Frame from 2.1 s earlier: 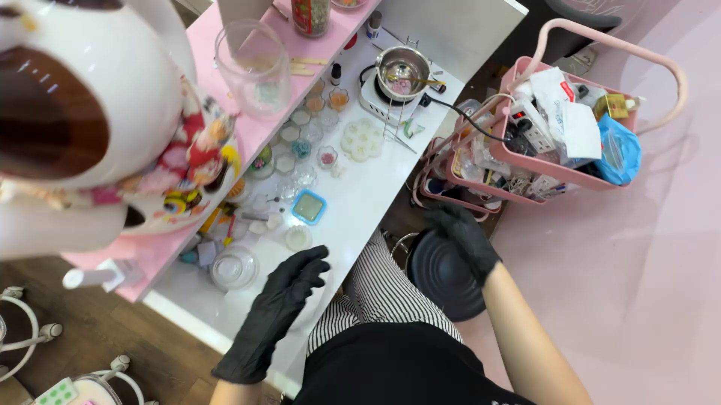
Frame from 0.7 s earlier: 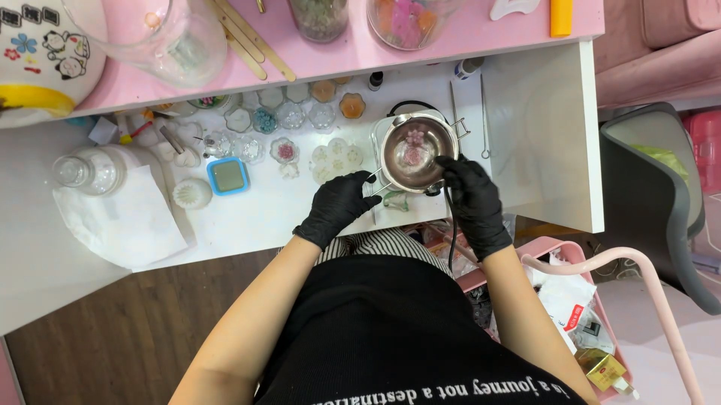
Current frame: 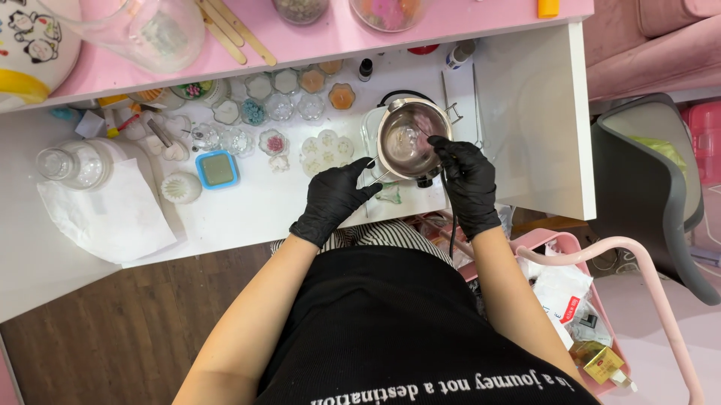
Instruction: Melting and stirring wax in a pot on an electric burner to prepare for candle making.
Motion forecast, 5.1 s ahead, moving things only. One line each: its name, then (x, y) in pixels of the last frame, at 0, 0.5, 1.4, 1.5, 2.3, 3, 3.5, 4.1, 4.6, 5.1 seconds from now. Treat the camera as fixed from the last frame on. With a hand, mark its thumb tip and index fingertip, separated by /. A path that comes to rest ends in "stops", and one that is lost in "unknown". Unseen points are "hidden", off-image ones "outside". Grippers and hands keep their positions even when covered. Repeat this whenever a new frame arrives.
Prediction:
thin gold stirring spoon: (429, 138) (414, 126) (424, 150) (421, 150) (412, 143) (423, 144) (415, 140) (416, 135) (409, 144) (406, 136)
right hand: (445, 156)/(437, 140) (441, 149)/(423, 131) (445, 160)/(429, 146) (440, 163)/(424, 149) (431, 155)/(412, 145) (444, 151)/(426, 142) (436, 154)/(420, 142) (433, 154)/(420, 143) (431, 160)/(412, 148) (428, 160)/(407, 144)

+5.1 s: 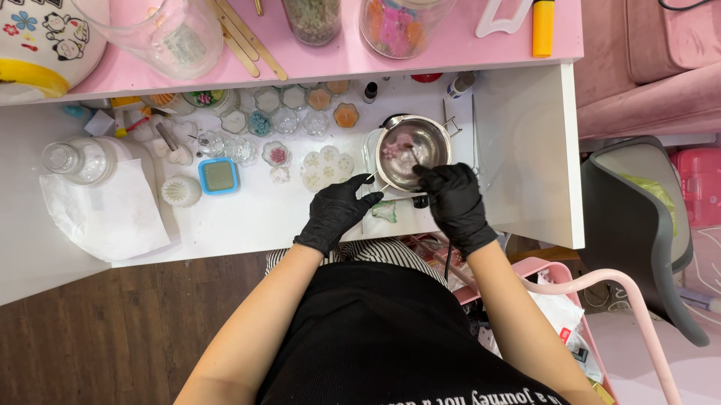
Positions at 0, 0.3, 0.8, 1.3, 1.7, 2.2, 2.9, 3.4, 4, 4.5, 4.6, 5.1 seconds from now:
small steel melting pot: (412, 153) (413, 153) (414, 152) (414, 154) (413, 155) (413, 154) (412, 153) (414, 153) (413, 154) (421, 155) (422, 156) (432, 157)
thin gold stirring spoon: (413, 161) (421, 175) (417, 168) (412, 173) (419, 163) (425, 154) (432, 172) (444, 165) (429, 163) (452, 161) (457, 158) (454, 172)
left hand: (381, 198)/(371, 179) (381, 198)/(370, 180) (382, 196)/(369, 178) (383, 199)/(371, 181) (382, 199)/(370, 181) (382, 200)/(371, 181) (383, 198)/(371, 179) (384, 198)/(372, 179) (383, 199)/(372, 179) (389, 205)/(377, 192) (391, 204)/(379, 193) (400, 205)/(390, 190)
right hand: (433, 185)/(414, 169) (438, 191)/(425, 176) (435, 187)/(426, 175) (435, 195)/(415, 179) (443, 185)/(424, 167) (440, 168)/(429, 157) (455, 179)/(445, 166) (466, 182)/(446, 156) (445, 175)/(431, 163) (479, 160)/(475, 150) (485, 162)/(480, 152) (484, 175)/(473, 170)

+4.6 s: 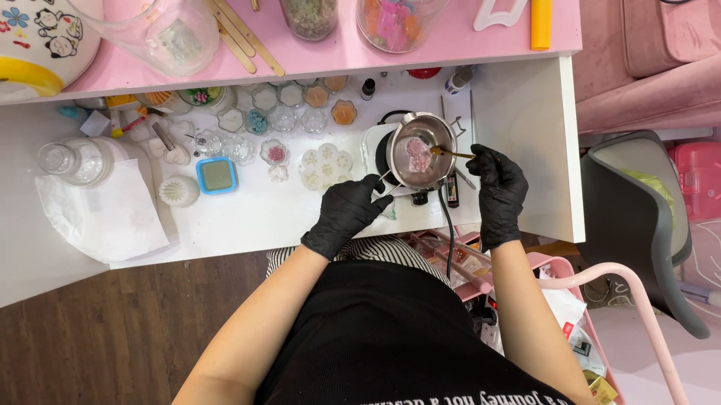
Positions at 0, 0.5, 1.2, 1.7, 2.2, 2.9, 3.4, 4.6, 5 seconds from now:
thin gold stirring spoon: (456, 154) (453, 168) (462, 170) (458, 171) (449, 173) (441, 175) (453, 171) (458, 162) (460, 172)
right hand: (484, 158)/(479, 148) (483, 171)/(471, 166) (494, 169)/(483, 165) (494, 173)/(484, 168) (472, 183)/(462, 167) (460, 179)/(452, 164) (488, 169)/(476, 168) (481, 171)/(477, 162) (488, 169)/(479, 166)

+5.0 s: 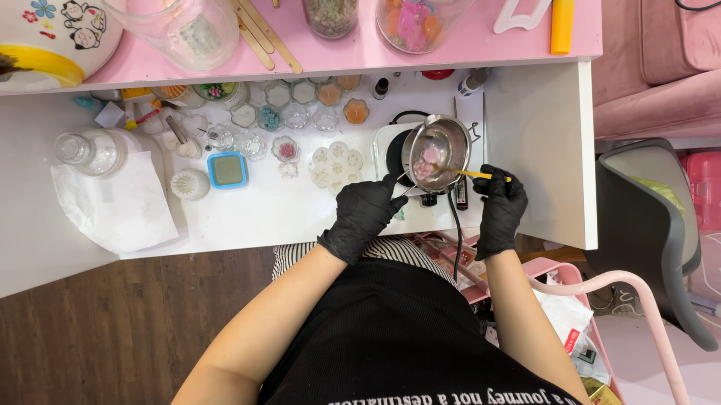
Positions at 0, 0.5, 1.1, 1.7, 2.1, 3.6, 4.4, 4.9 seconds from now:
thin gold stirring spoon: (467, 173) (455, 169) (446, 177) (439, 169) (437, 167) (424, 161) (426, 166) (424, 157)
left hand: (403, 200)/(394, 179) (400, 199)/(389, 178) (394, 200)/(380, 186) stops
right hand: (496, 172)/(487, 168) (490, 171)/(478, 165) (460, 184)/(455, 171) (456, 180)/(448, 167) (454, 181)/(445, 168) (446, 179)/(431, 168) (450, 175)/(432, 165) (449, 170)/(430, 159)

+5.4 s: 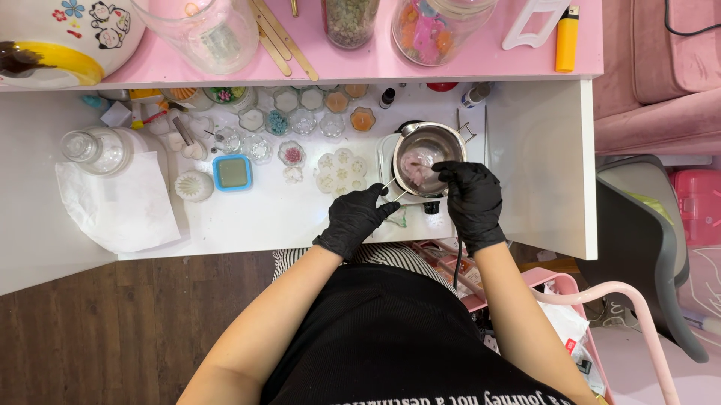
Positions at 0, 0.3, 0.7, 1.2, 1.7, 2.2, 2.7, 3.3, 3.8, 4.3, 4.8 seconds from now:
thin gold stirring spoon: (427, 168) (430, 171) (434, 172) (435, 173) (444, 167) (435, 163) (429, 167) (432, 159) (429, 166) (436, 168) (444, 164)
right hand: (457, 181)/(437, 168) (455, 182)/(436, 169) (457, 184)/(437, 167) (458, 177)/(444, 168) (468, 178)/(451, 164) (460, 176)/(443, 166) (450, 174)/(435, 165) (459, 173)/(440, 162) (458, 176)/(440, 164) (462, 168)/(442, 159) (457, 160)/(443, 155)

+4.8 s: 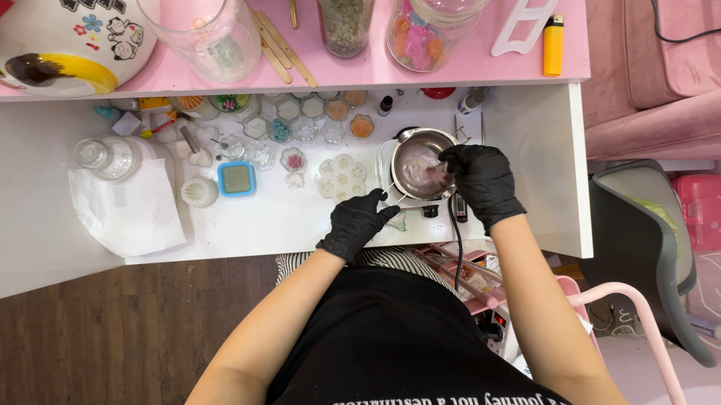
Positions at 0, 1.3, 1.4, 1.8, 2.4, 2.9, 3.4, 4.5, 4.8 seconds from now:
thin gold stirring spoon: (442, 166) (428, 167) (433, 155) (439, 168) (438, 169) (438, 151) (429, 165) (435, 168) (429, 172)
right hand: (454, 162)/(440, 158) (448, 158)/(434, 154) (456, 155)/(441, 148) (456, 163)/(442, 155) (463, 167)/(444, 156) (458, 161)/(442, 151) (446, 165)/(434, 156) (463, 187)/(445, 171) (454, 188)/(437, 174)

